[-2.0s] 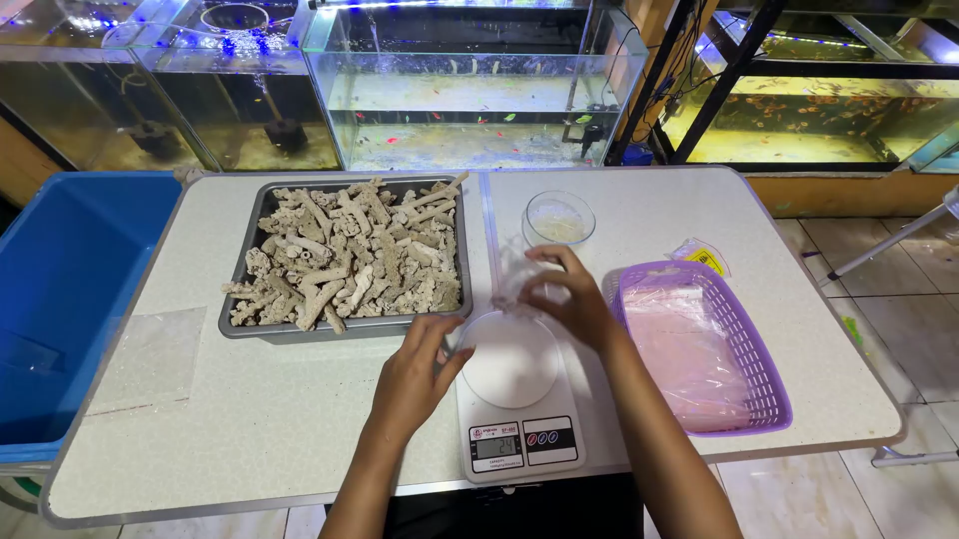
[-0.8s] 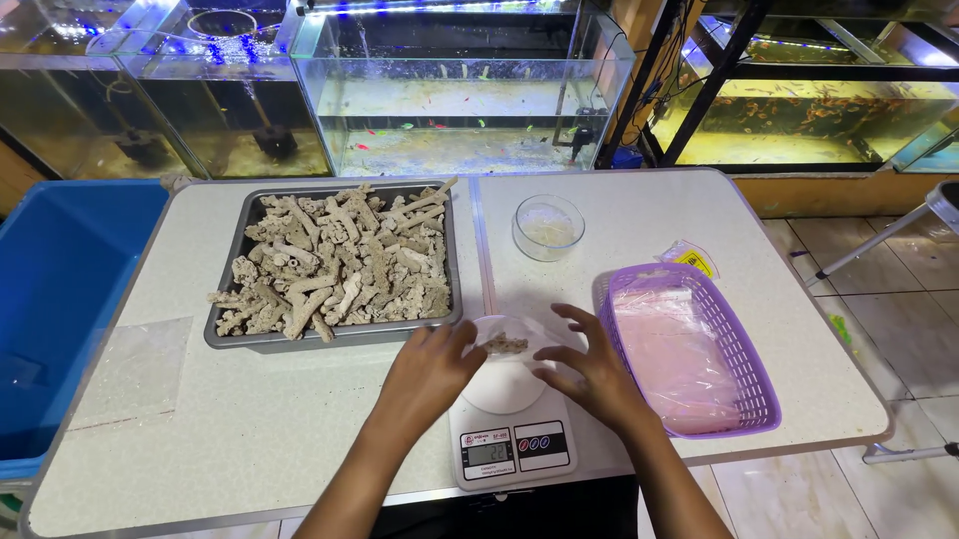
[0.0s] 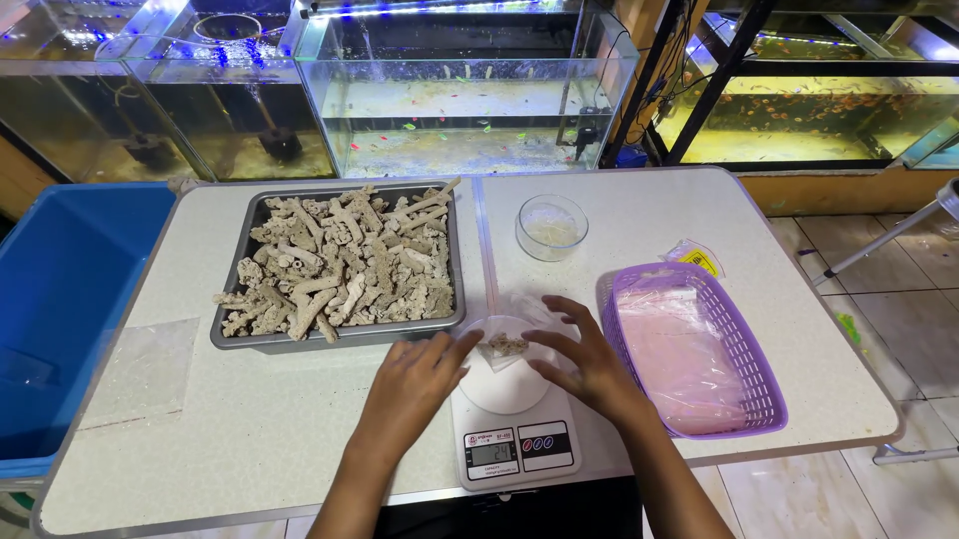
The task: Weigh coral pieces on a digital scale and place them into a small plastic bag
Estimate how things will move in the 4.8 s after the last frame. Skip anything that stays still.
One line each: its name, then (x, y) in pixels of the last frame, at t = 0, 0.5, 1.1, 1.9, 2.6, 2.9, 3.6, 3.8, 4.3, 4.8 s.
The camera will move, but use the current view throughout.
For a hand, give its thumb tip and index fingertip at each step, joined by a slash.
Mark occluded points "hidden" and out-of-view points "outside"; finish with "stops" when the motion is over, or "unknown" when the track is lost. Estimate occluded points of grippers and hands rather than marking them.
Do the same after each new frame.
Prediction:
small clear plastic bag: (505, 346) (510, 346) (510, 346) (510, 346) (534, 344) (536, 350) (512, 359) stops
small gray coral piece: hidden hidden hidden (476, 320) hidden hidden (485, 350) stops
left hand: (461, 368)/(476, 332) (414, 313)/(423, 291) (419, 299)/(417, 293) (480, 325)/(478, 310) (518, 329)/(511, 333) (525, 326)/(526, 327) (467, 353)/(471, 332) (458, 360)/(439, 368) (405, 333)/(404, 329) (401, 319)/(402, 320)
right hand: (535, 365)/(526, 339) (522, 371)/(524, 324) (526, 380)/(557, 296) (528, 383)/(562, 295) (526, 381)/(562, 292) (524, 381)/(559, 293) (536, 374)/(537, 324) (543, 366)/(546, 344) (578, 339)/(570, 360) (572, 339)/(578, 323)

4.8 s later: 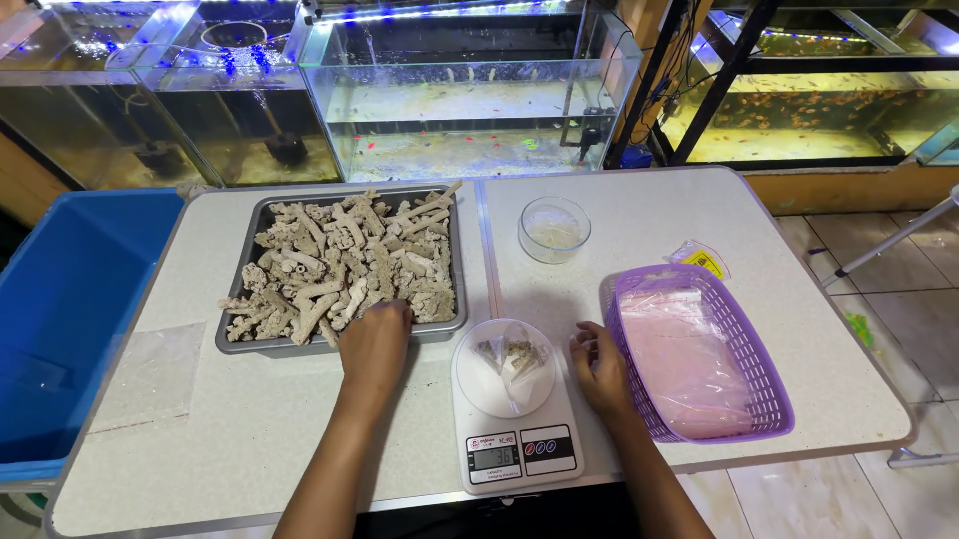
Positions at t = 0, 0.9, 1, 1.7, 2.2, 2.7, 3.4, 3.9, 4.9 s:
left hand: (404, 321)/(405, 322) (416, 315)/(410, 320) (416, 312)/(412, 316) (426, 315)/(428, 304) (436, 304)/(431, 303) (433, 304)/(423, 313) (504, 384)/(505, 371) (512, 376)/(506, 366) (498, 366)/(498, 364)

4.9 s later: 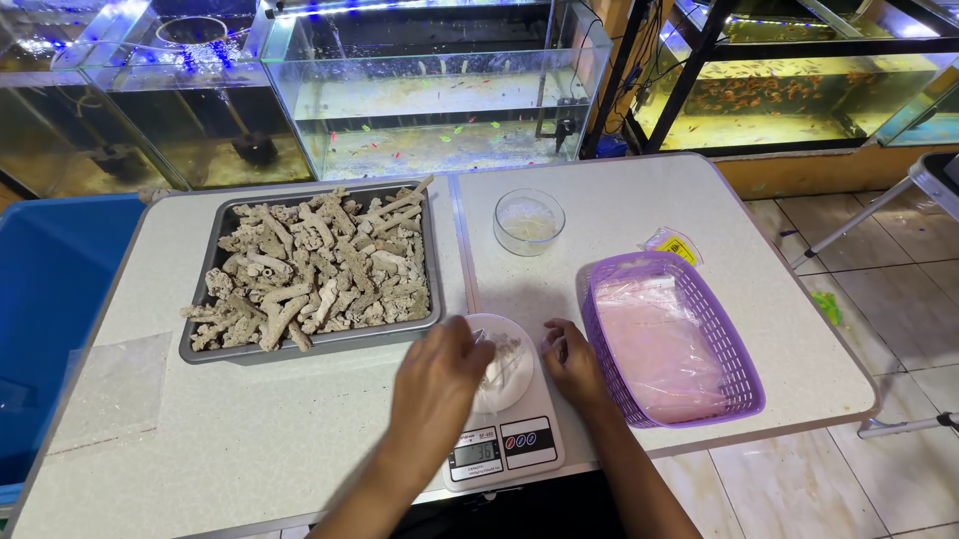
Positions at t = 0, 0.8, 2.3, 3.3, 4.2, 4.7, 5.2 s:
small clear plastic bag: (502, 361) (488, 362) (477, 347) (485, 357) (484, 359) (471, 361) (472, 365)
left hand: (474, 364)/(473, 362) (453, 422)/(491, 404) (429, 345)/(429, 347) (459, 373)/(452, 340) (458, 392)/(464, 380) (458, 392)/(472, 388) (470, 405)/(475, 387)
right hand: (548, 345)/(547, 325) (524, 419)/(518, 417) (495, 380)/(526, 296) (496, 378)/(501, 337) (525, 404)/(524, 373) (483, 377)/(482, 367) (519, 373)/(497, 364)

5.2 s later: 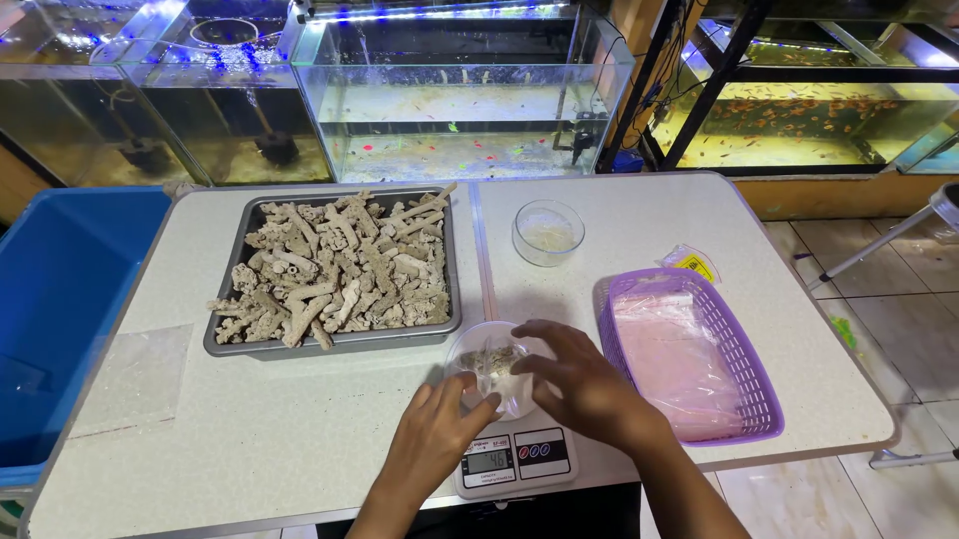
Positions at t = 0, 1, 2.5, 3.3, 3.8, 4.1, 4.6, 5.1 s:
small clear plastic bag: (494, 371) (513, 368) stops
thin brownish coral stick: hidden hidden (478, 350) (509, 363) hidden hidden hidden hidden
left hand: (486, 411)/(493, 394) (362, 346)/(359, 330) (464, 370)/(455, 343) (490, 370)/(493, 357) (503, 362)/(499, 360) (496, 348)/(498, 358) (482, 343)/(487, 346) (474, 363)/(501, 334)
right hand: (538, 382)/(517, 372) (557, 338)/(562, 323) (555, 338)/(559, 329) (553, 339)/(556, 329) stops

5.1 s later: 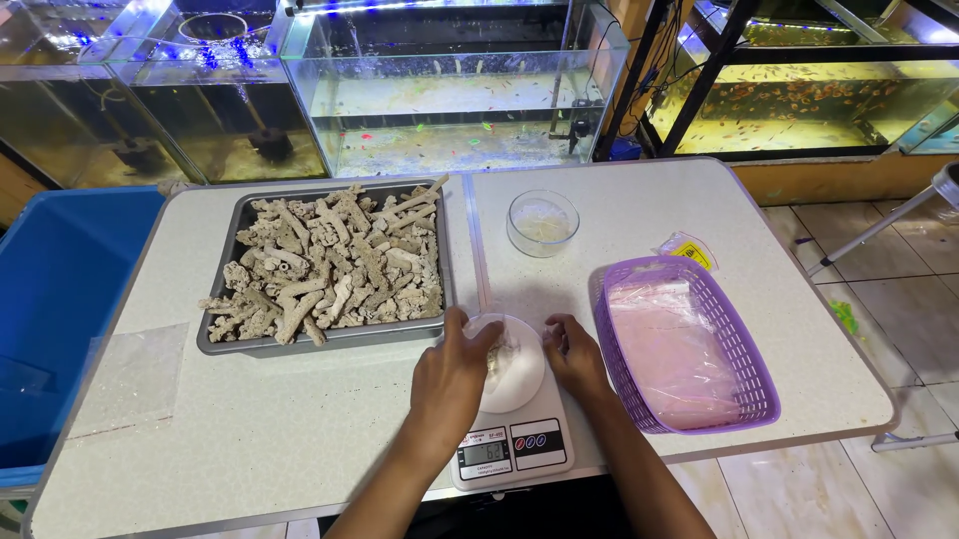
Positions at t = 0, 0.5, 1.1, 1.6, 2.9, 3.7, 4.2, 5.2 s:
left hand: (467, 357)/(494, 327) (454, 360)/(458, 334) (467, 376)/(463, 339) (468, 367)/(463, 366) (366, 309)/(359, 302) (341, 326)/(320, 324) (340, 309)/(325, 311) (350, 296)/(337, 298)
right hand: (546, 337)/(547, 325) (548, 338)/(547, 325) (508, 370)/(511, 336) (524, 359)/(533, 342) (550, 323)/(559, 350) (543, 327)/(545, 312) stops

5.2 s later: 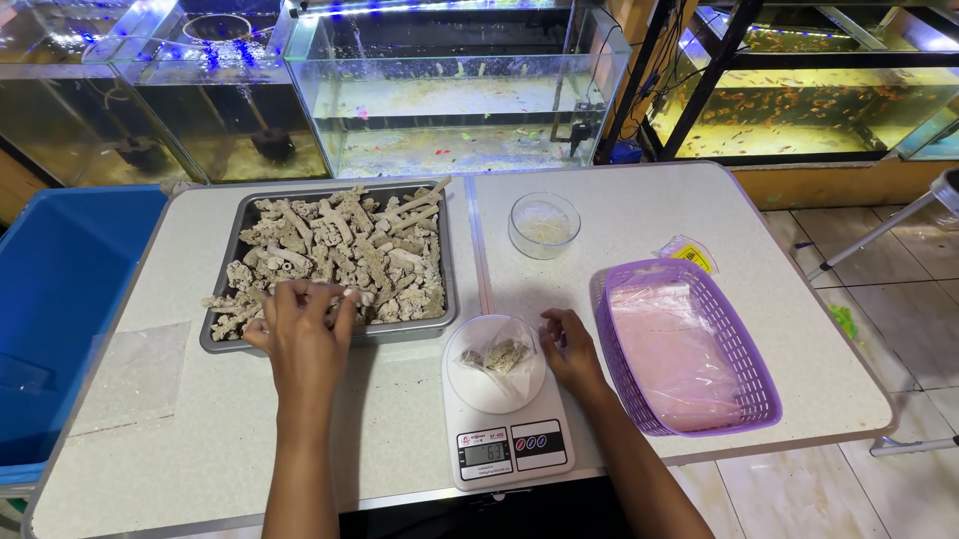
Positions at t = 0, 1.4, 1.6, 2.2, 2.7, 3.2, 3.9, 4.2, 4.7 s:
whitish coral piece: (342, 298) hidden hidden hidden (511, 369) hidden hidden hidden hidden
left hand: (353, 296)/(340, 298) (516, 337)/(521, 349) (520, 336)/(523, 346) (515, 357)/(516, 360) (406, 328)/(401, 325) (464, 400)/(519, 380) (483, 385)/(482, 368) (474, 411)/(507, 390) (482, 401)/(464, 347)
right hand: (543, 330)/(544, 317) (543, 331)/(544, 314) (543, 330)/(544, 315) (544, 330)/(544, 318) (539, 336)/(536, 332) (522, 368)/(520, 352) (539, 363)/(542, 343) (540, 397)/(531, 347) (510, 389)/(514, 346)

